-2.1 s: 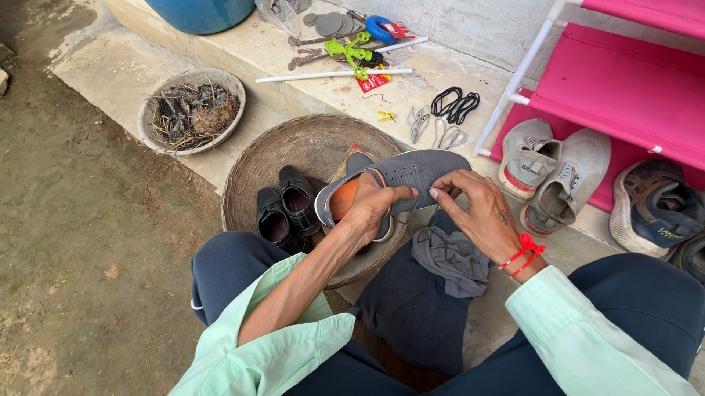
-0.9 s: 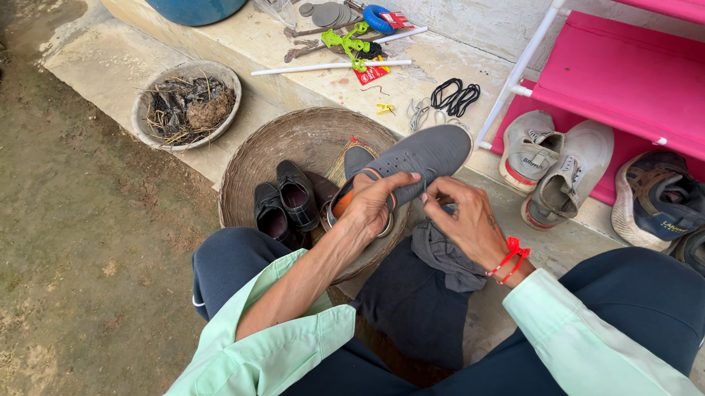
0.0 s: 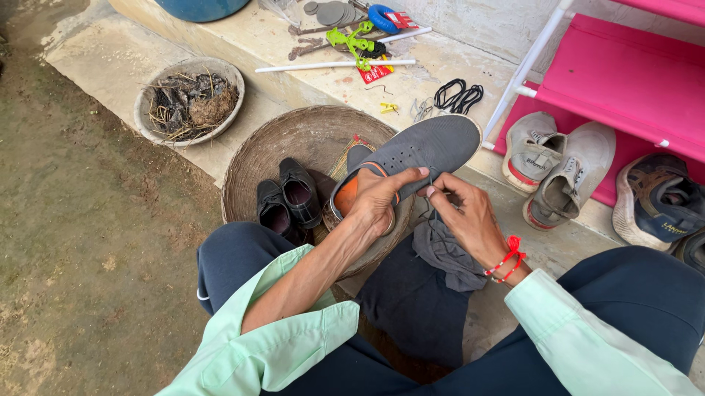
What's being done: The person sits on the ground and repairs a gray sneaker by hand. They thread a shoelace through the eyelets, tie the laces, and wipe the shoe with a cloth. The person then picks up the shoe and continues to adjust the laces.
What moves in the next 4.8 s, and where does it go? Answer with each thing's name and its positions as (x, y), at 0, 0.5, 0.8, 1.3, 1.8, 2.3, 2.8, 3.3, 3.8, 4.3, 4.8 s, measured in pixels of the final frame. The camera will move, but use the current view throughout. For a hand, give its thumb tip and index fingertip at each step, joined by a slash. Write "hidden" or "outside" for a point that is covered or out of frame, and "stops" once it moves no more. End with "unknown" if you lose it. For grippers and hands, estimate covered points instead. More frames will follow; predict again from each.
gray sneaker with orange lining: (408, 163) (407, 155) (411, 156) (399, 145) (404, 151) (406, 149) (402, 143) (407, 149) stops
gray shoelace: (425, 173) (424, 165) (430, 162) (422, 156) (426, 159) (430, 152) (423, 158) (427, 161) (429, 157) (422, 164) (428, 164)
left hand: (423, 172)/(412, 164) (415, 165)/(406, 153) (424, 166)/(414, 155) (408, 150)/(397, 145) (418, 160)/(406, 148) (416, 157)/(407, 150) (411, 151)/(402, 144) (417, 157)/(405, 148) (417, 160)/(406, 153) (410, 154)/(402, 148) (417, 157)/(406, 147)
right hand: (432, 191)/(434, 200) (423, 186)/(428, 198) (434, 172)/(433, 180) (421, 186)/(420, 189) (428, 180)/(428, 186) (428, 171)/(427, 178) (424, 191)/(427, 199) (426, 181)/(427, 186) (429, 171)/(428, 180) (415, 192)/(417, 197) (423, 187)/(424, 192)

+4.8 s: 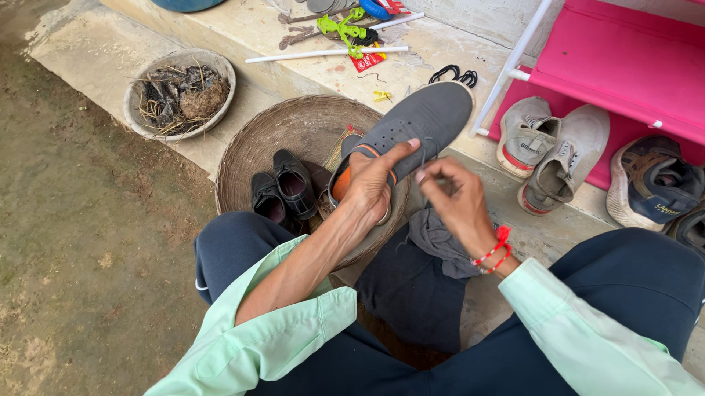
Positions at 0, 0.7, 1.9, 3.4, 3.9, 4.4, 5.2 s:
left hand: (413, 145)/(402, 137) (412, 147)/(403, 139) (415, 154)/(405, 146) stops
right hand: (420, 176)/(421, 181) (420, 172)/(423, 176) (424, 172)/(424, 177) (417, 176)/(418, 182) (425, 166)/(425, 171) (416, 187)/(421, 196) (423, 177)/(426, 181)

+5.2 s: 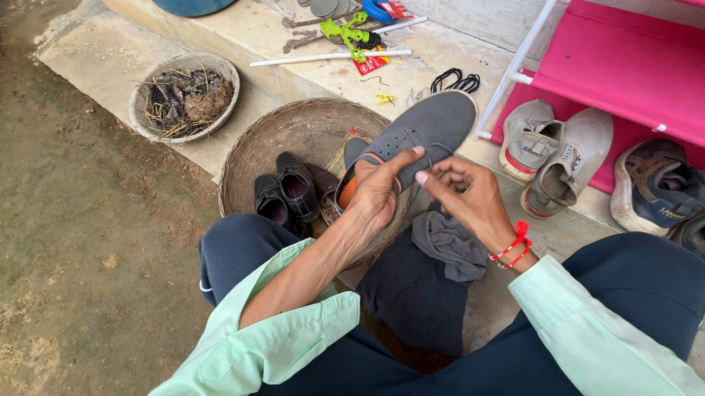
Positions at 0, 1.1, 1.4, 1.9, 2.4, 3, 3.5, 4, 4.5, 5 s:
gray shoelace: (428, 157) (430, 163) (422, 169) (429, 168) (426, 166) (430, 168) (428, 170) (431, 170) (432, 177) (433, 181)
left hand: (416, 152)/(407, 149) (419, 157)/(408, 153) (411, 152)/(401, 145) (418, 156)/(407, 151) (413, 155)/(403, 148) (418, 155)/(409, 149) (415, 154)/(405, 150) (421, 160)/(411, 157) (423, 168)/(412, 161) (423, 170)/(413, 164)
right hand: (424, 179)/(428, 183) (429, 176)/(428, 181) (420, 195)/(422, 200) (428, 176)/(427, 185) (426, 174)/(428, 178) (431, 177)/(429, 184) (431, 184)/(433, 191) (434, 173)/(430, 183) (437, 179)/(431, 191) (436, 187)/(445, 195)

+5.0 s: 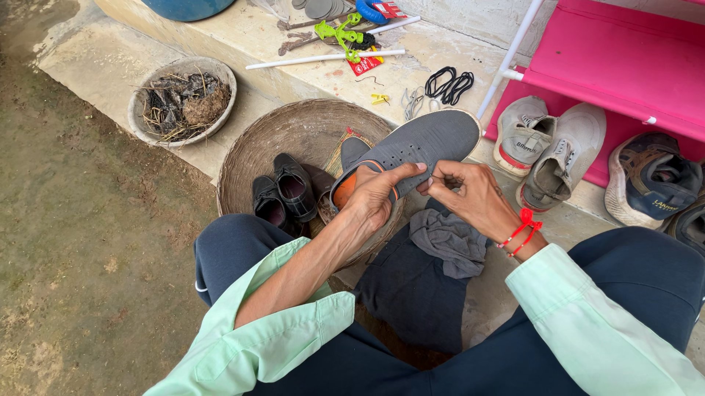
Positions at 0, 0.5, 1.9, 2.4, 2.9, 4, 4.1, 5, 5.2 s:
gray sneaker with orange lining: (407, 157) (405, 150) (405, 156) (413, 152) (414, 149) (408, 143) (409, 144) (403, 159) (415, 157)
gray shoelace: (428, 179) (427, 178) (428, 173) (440, 172) (442, 171) (450, 168) (453, 167) (467, 172) (467, 185)
left hand: (418, 168)/(409, 163) (415, 160)/(406, 151) (419, 169)/(411, 157) (431, 176)/(407, 161) (438, 171)/(426, 160) (427, 156)/(417, 144) (425, 160)/(406, 150) (405, 158)/(413, 152) (411, 152)/(424, 148)
right hand: (431, 185)/(440, 193) (426, 174)/(432, 166) (428, 181)/(438, 167) (442, 166)/(454, 162) (443, 169)/(455, 162) (458, 148)/(457, 147) (465, 143)/(463, 144) (470, 168)/(463, 164) (466, 172)/(460, 171)

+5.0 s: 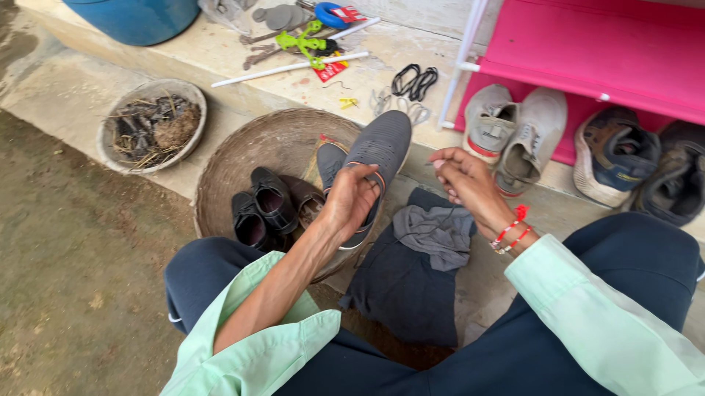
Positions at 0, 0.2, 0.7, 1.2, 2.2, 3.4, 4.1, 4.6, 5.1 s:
gray sneaker with orange lining: (374, 165) (385, 162) (476, 115) (524, 54) stops
gray shoelace: (436, 172) (435, 186) (495, 157) (509, 161) (537, 167) (411, 163) (419, 148) (384, 145) (406, 157)
left hand: (373, 165)/(382, 158) (378, 159)/(391, 152) (470, 102)/(472, 100) (532, 9)/(544, 4) (495, 70)/(502, 77) (327, 117)/(342, 113) (381, 146)/(392, 148) (290, 105)/(302, 102) (399, 160)/(400, 160)
right hand: (438, 168)/(432, 164) (432, 173)/(427, 172) (487, 157)/(485, 164) (567, 97)/(562, 108) (565, 88)/(562, 64) (418, 166)/(409, 171) (434, 140)/(426, 149) (436, 146)/(439, 149) (411, 161)/(412, 164)

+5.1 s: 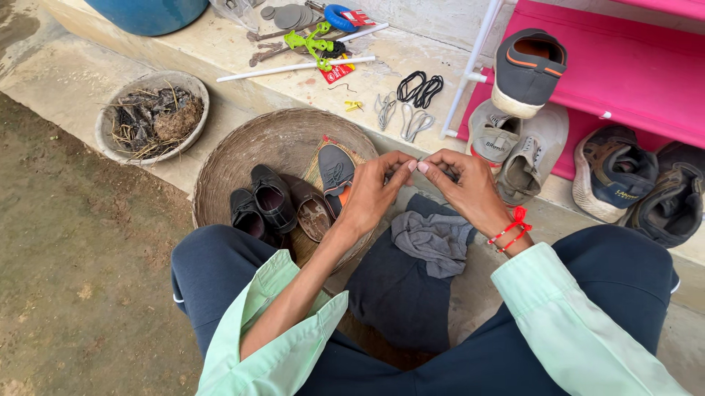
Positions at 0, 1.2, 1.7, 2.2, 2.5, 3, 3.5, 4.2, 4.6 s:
gray shoelace: (419, 165) (427, 173) (418, 160) (415, 172) (412, 158) (413, 179) (410, 152) (413, 186) (416, 178)
left hand: (413, 167)/(413, 167) (417, 168)/(417, 171) (381, 147)/(381, 153) (403, 157)/(404, 160) (375, 142)/(377, 146) (398, 155)/(401, 159) (357, 139)/(365, 144) (403, 165)/(410, 164) (411, 171)/(418, 170)
right hand: (423, 169)/(424, 172) (421, 182)/(423, 178) (445, 164)/(451, 164) (427, 176)/(431, 174) (445, 166)/(450, 166) (431, 175)/(435, 173) (476, 155)/(460, 151) (427, 183)/(425, 177) (428, 179)/(423, 169)

